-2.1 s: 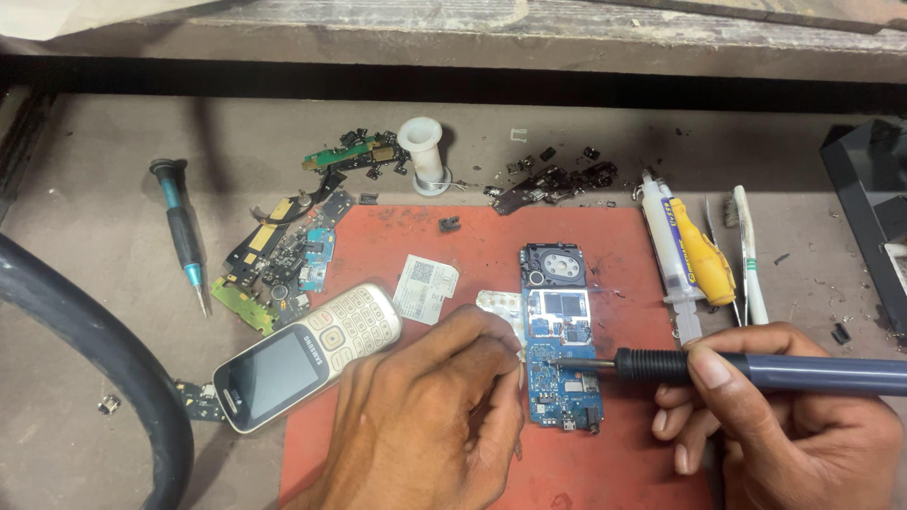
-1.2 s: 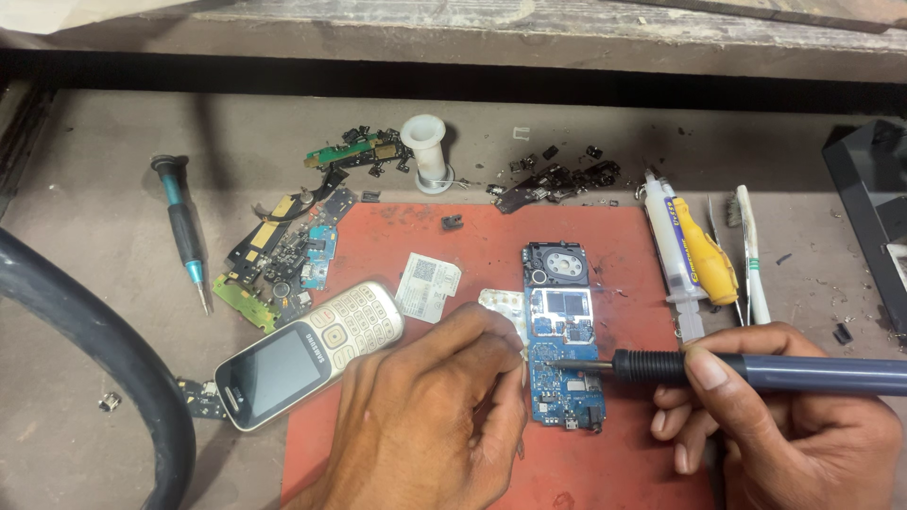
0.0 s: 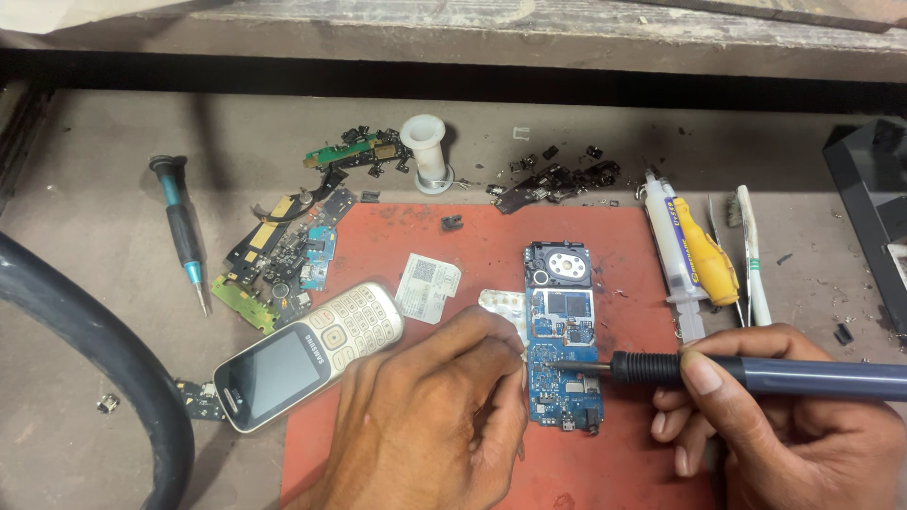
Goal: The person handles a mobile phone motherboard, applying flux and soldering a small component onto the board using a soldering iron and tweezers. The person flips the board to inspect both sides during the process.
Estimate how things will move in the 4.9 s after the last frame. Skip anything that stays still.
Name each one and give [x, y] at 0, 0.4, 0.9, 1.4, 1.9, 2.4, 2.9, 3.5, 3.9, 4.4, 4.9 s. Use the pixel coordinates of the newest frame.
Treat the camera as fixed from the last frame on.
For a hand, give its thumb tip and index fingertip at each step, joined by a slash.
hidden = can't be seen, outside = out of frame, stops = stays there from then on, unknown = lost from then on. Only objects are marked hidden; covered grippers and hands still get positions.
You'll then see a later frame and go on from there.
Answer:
blue-handled soldering iron: [741, 375] [739, 377] [737, 378] [745, 378] [741, 381] [743, 380] [744, 380] [757, 373] [760, 366] [769, 368] [767, 376]
left hand: [511, 382]/[507, 382] [510, 383]/[501, 389] [510, 387]/[511, 380] [510, 385]/[511, 378] [510, 382]/[511, 374] [513, 383]/[511, 376] [515, 384]/[510, 381] [507, 388]/[501, 378] [489, 404]/[470, 366] [441, 397]/[438, 381] [476, 385]/[481, 354]
right hand: [705, 362]/[696, 360] [702, 362]/[700, 362] [695, 359]/[695, 362] [712, 358]/[707, 361] [704, 360]/[700, 363] [706, 362]/[702, 365] [709, 361]/[704, 365] [723, 353]/[715, 351] [717, 346]/[708, 341] [727, 346]/[715, 328] [743, 361]/[734, 318]

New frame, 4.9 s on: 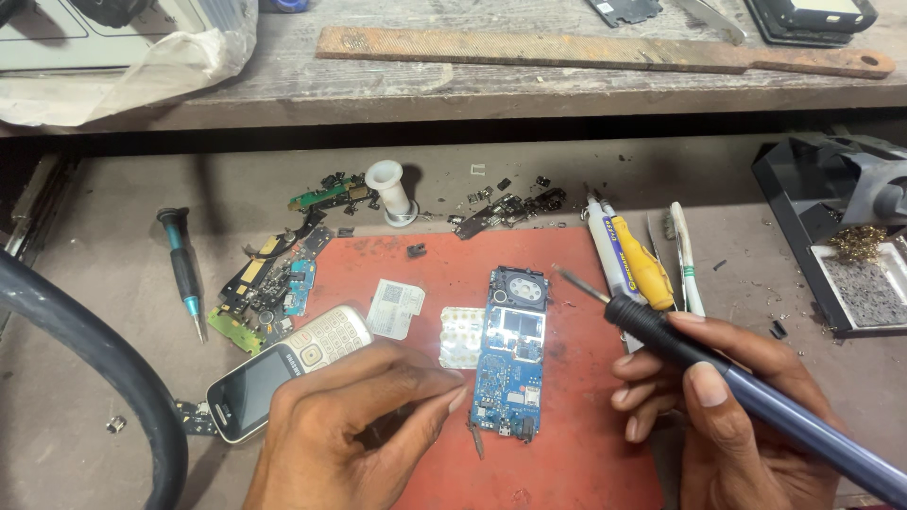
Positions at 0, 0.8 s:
blue-handled soldering iron: [726, 377] [622, 373]
left hand: [454, 400]/[458, 371] [510, 400]/[505, 377]
right hand: [702, 363]/[693, 324] [558, 403]/[573, 356]

